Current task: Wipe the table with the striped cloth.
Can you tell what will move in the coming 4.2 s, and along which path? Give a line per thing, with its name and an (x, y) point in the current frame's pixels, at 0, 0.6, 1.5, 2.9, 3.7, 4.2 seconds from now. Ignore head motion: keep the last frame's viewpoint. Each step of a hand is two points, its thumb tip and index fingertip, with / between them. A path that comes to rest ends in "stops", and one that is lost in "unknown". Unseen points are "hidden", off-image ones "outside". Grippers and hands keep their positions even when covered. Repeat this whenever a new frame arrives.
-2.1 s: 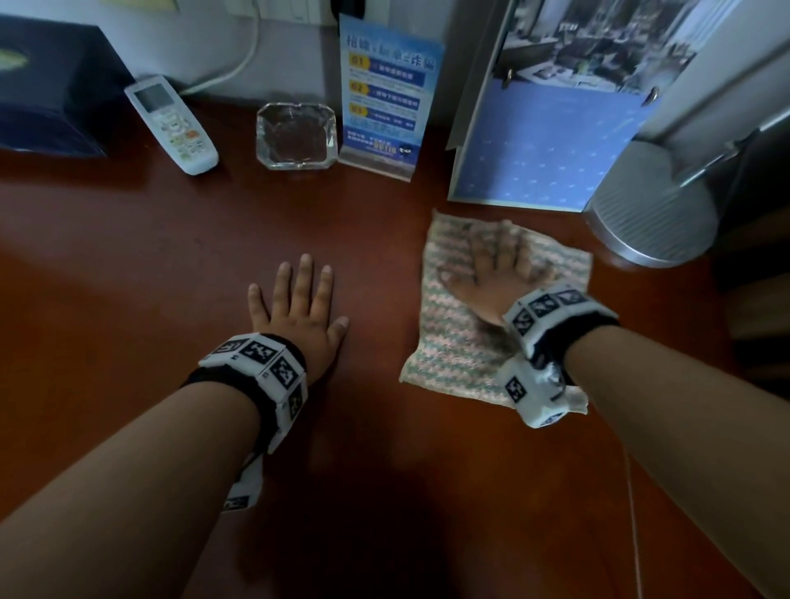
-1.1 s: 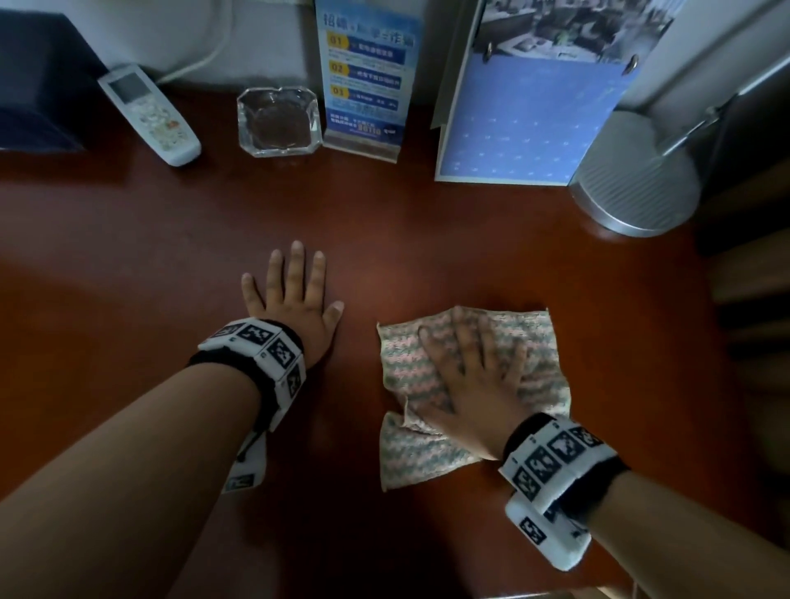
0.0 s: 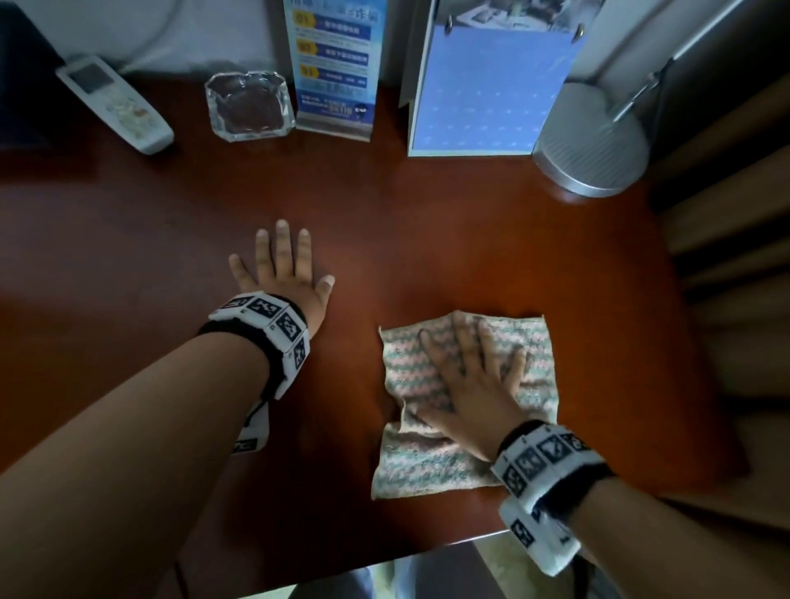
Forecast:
striped cloth: (465, 401) (474, 369) (606, 438) (513, 303) (550, 309) (539, 264)
left hand: (330, 269)/(300, 227) (398, 302)/(380, 260) (426, 323)/(405, 280) (457, 258)/(429, 229) (442, 261)/(430, 214) (441, 260)/(430, 214)
right hand: (408, 405)/(422, 332) (418, 359)/(432, 299) (555, 408)/(589, 361) (471, 258)/(493, 216) (504, 310)/(517, 257) (497, 231)/(516, 186)

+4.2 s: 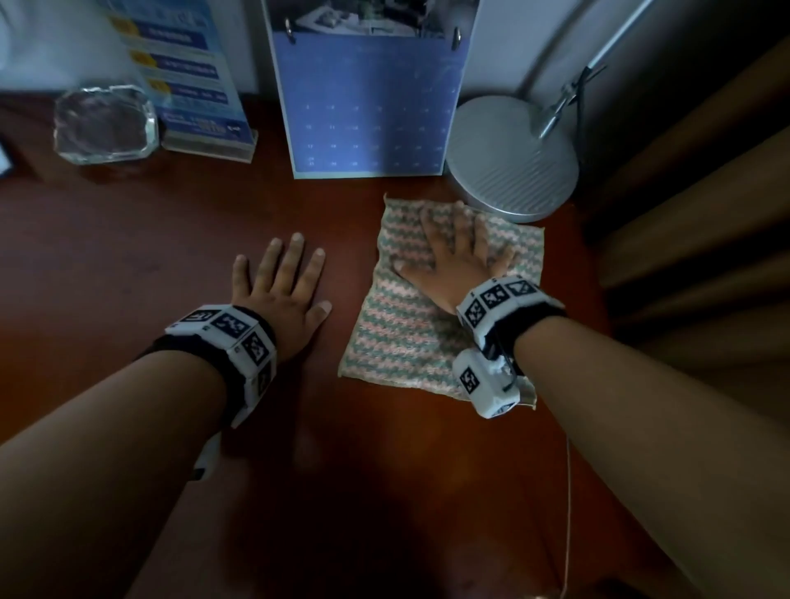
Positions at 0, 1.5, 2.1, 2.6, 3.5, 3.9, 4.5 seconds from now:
striped cloth: (447, 300) (527, 311) (484, 364) (506, 373) (553, 425) (484, 519) (529, 432)
left hand: (327, 297)/(317, 244) (331, 293)/(319, 246) (327, 294)/(317, 245) (329, 295)/(319, 246) (372, 395)/(356, 337) stops
right hand: (394, 264)/(422, 211) (483, 279)/(524, 236) (428, 336)/(463, 276) (449, 335)/(497, 292) (520, 393)/(558, 344) (423, 512)/(451, 429) (481, 389)/(519, 337)

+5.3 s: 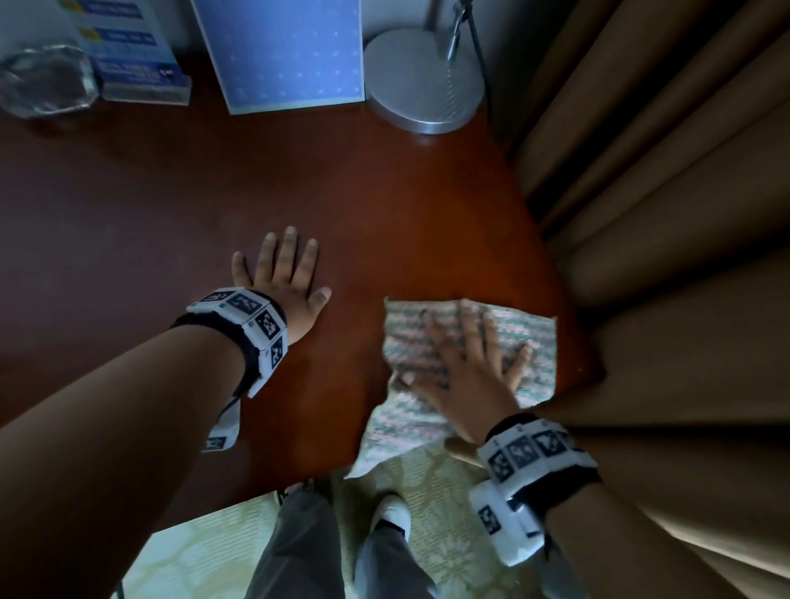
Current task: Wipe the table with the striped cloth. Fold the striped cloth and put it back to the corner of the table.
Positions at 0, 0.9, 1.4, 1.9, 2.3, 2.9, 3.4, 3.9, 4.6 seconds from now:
striped cloth: (459, 374) (412, 388) (406, 316) (417, 408) (359, 491) outside hidden hidden hidden
left hand: (326, 282)/(309, 239) (325, 282)/(307, 238) (324, 281)/(311, 239) (332, 324)/(318, 320) (306, 395)/(305, 441) unknown
right hand: (403, 373)/(425, 313) (339, 387)/(380, 321) (346, 292)/(368, 238) (374, 417)/(373, 367) (307, 447)/(306, 383) outside unknown

